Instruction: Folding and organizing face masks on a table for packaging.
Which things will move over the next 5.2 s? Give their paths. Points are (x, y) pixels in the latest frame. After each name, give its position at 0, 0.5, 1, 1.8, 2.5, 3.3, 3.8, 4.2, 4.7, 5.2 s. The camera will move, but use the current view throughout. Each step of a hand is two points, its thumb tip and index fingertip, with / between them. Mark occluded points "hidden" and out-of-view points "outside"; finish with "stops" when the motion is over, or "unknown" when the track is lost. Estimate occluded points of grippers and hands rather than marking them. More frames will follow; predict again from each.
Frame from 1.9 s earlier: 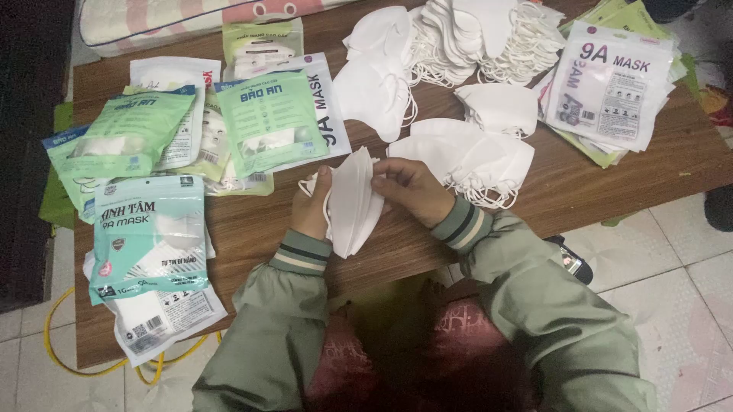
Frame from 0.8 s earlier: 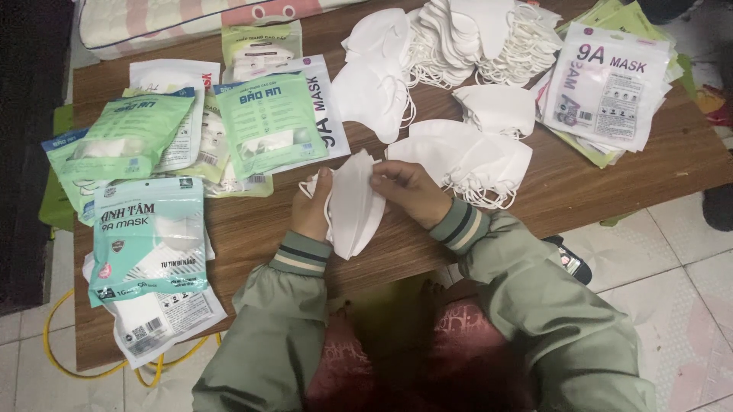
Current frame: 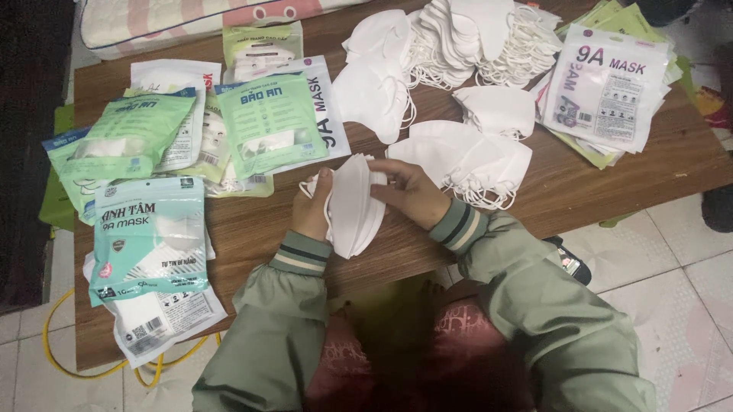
stack of white folded masks: (353, 206) (353, 206) (353, 208) (361, 218) (360, 207) (354, 200) (281, 216) (292, 236) (304, 257) (310, 263)
left hand: (327, 172)/(333, 183) (327, 172)/(332, 184) (329, 171)/(334, 180) (356, 187)/(336, 168) (355, 218)/(349, 197) (351, 213)/(345, 204) (269, 251)/(271, 243) unknown
right hand: (371, 185)/(364, 161) (370, 190)/(366, 171) (367, 188)/(357, 154) (368, 216)/(369, 195) (388, 208)/(384, 189) (380, 202)/(373, 182) (554, 148)/(554, 139) (619, 135)/(668, 134) (607, 131)/(641, 138) (628, 124)/(637, 130)

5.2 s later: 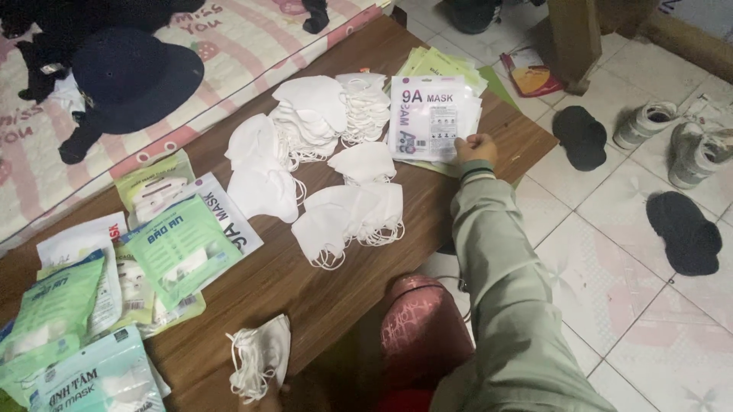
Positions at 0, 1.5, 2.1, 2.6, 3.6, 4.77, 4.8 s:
stack of white folded masks: (260, 357) (229, 385) (228, 373) (230, 372) (262, 346) (305, 289) (304, 290)
white pouch with red 9A MASK lettering: hidden (256, 308) (220, 316) (295, 286) (295, 286) (274, 302) (273, 303)
white pouch with purple 9A MASK lettering: (429, 118) (299, 279) (237, 293) (250, 289) (401, 141) stops
left hand: (274, 368)/(263, 362) (243, 395)/(239, 392) (248, 380)/(249, 384) (253, 388)/(237, 379) (279, 359)/(284, 368) (304, 300)/(298, 298) (303, 302)/(297, 300)
right hand: (459, 140)/(468, 141) (261, 336)/(265, 338) (280, 306)/(284, 295) (291, 269)/(283, 259) (330, 260)/(323, 242) (313, 278)/(314, 272) (313, 278)/(313, 272)

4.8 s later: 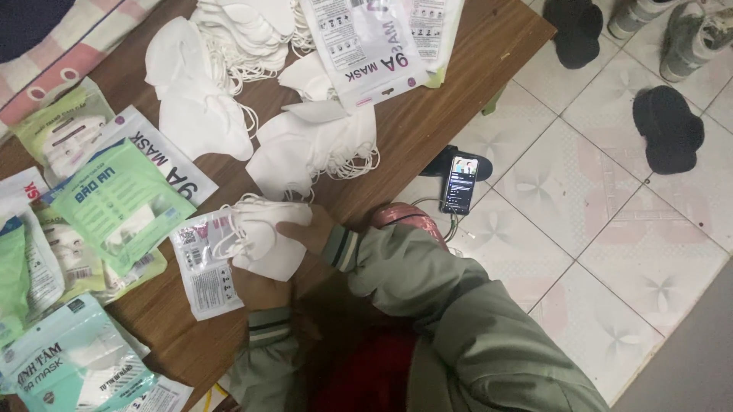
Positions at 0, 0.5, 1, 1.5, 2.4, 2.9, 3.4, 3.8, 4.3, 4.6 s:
stack of white folded masks: (266, 236) (262, 249) (262, 269) (269, 273) (237, 302) (260, 312) hidden hidden hidden hidden
white pouch with red 9A MASK lettering: (218, 263) (218, 263) (218, 280) (222, 283) (237, 301) (273, 310) (61, 194) (55, 154) stops
white folded face mask: hidden hidden hidden hidden hidden hidden hidden (271, 180) (273, 198) (275, 203)
left hand: (267, 249)/(260, 246) (258, 251)/(252, 247) (241, 276)/(237, 272) (261, 285)/(250, 271) (224, 332)/(206, 322) (256, 330)/(252, 317) (67, 268)/outside (238, 259)/(217, 247) (269, 280)/(260, 270) (274, 284)/(265, 275)
right hand: (272, 222)/(274, 214) (266, 235)/(261, 223) (257, 255)/(265, 231) (267, 256)/(261, 238) (262, 279)/(257, 252) (247, 299)/(235, 276) (282, 210)/(275, 196) (282, 176)/(265, 139) (278, 178)/(269, 166) (282, 185)/(278, 173)

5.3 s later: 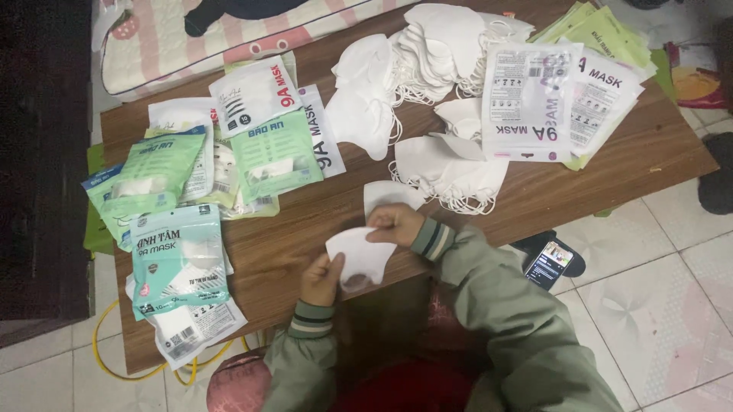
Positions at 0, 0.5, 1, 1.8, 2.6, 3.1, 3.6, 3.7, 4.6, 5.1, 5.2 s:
white folded face mask: (360, 254) (348, 257) (343, 252) (357, 277) (361, 277) (351, 273) (329, 262) (314, 255) (341, 229) (358, 218) (356, 218)
white folded face mask: (459, 147) (460, 139) (422, 172) (359, 265) (365, 270) hidden hidden hidden hidden hidden hidden
white folded face mask: (389, 196) (389, 196) (389, 196) (389, 196) (389, 196) (380, 205) (361, 201) (357, 194) (345, 218) hidden hidden
left hand: (341, 256)/(339, 245) (322, 256)/(321, 246) (314, 253)/(320, 248) (341, 258)/(351, 254) (343, 265)/(352, 267) (324, 267)/(307, 245) (312, 261)/(311, 249) (297, 252)/(299, 241) (329, 200)/(331, 199) (339, 197)/(342, 197) (338, 197)/(341, 197)
right hand: (367, 232)/(368, 221) (479, 136)/(479, 136) (449, 159)/(454, 154) (347, 260)/(340, 246) (355, 245)/(354, 233) (383, 201)/(383, 174) (366, 211)/(369, 186) (359, 205)/(365, 191) (340, 203)/(347, 194) (423, 164)/(435, 142) (422, 167)/(435, 139)

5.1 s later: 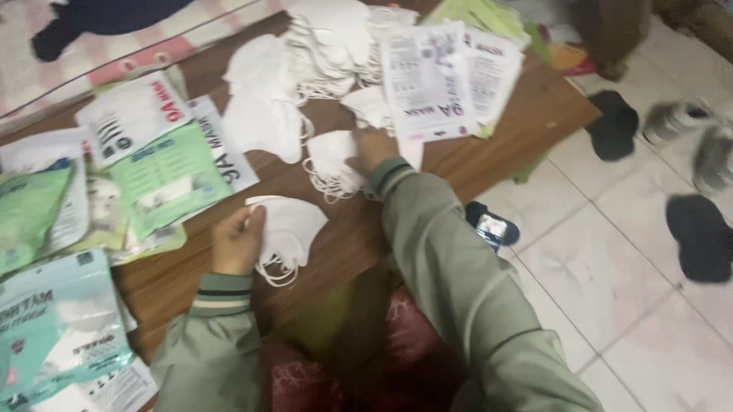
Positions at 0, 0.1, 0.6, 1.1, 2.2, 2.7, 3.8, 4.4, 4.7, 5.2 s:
white folded face mask: (286, 229) (283, 229) (267, 234) (257, 238) (252, 237) (253, 232) (258, 239) (265, 238) (262, 234) (272, 238)
small pile of white masks: (336, 160) (335, 160) (317, 185) (312, 186) (305, 178) (319, 184) (288, 184) (288, 184) (312, 189) (310, 195)
left hand: (259, 209)/(263, 209) (257, 209)/(261, 208) (236, 218)/(242, 217) (226, 223)/(233, 221) (219, 219)/(235, 217) (217, 220)/(230, 218) (232, 220)/(243, 219) (239, 228)/(235, 215) (236, 231)/(242, 219) (246, 233)/(253, 222)
right hand: (346, 159)/(354, 135) (346, 162)/(353, 131) (325, 176)/(320, 152) (318, 162)/(314, 154) (265, 207)/(273, 201) (323, 179)/(321, 144) (277, 209)/(275, 202) (278, 199)/(276, 188) (322, 182)/(321, 152) (320, 180)/(311, 161)

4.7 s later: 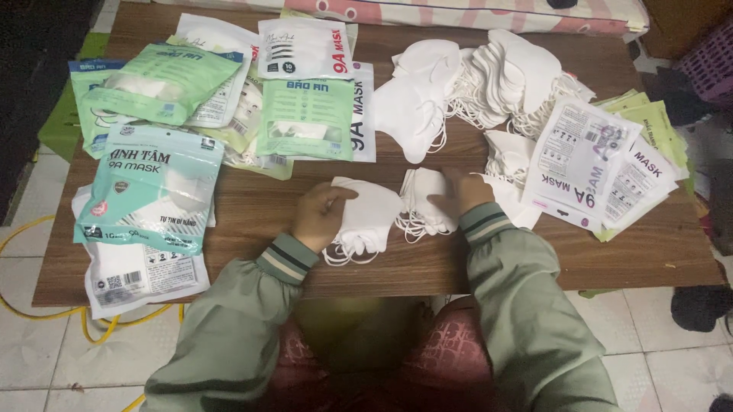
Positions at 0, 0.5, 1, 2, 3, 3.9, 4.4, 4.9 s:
white folded face mask: (364, 214) (365, 222) (364, 220) (357, 224) (365, 233) (374, 230) (375, 231) (365, 223)
left hand: (344, 198)/(356, 192) (347, 204)/(357, 198) (345, 203)/(357, 198) (369, 207)/(366, 204) (360, 209)/(357, 210) (359, 198)/(368, 202) (366, 201)/(376, 207) (349, 193)/(352, 177)
right hand: (431, 198)/(444, 171) (431, 194)/(432, 174) (431, 198)/(432, 181) (402, 202)/(405, 192) (427, 202)/(434, 172) (383, 207)/(384, 198) (381, 207)/(383, 201) (427, 187)/(432, 165)

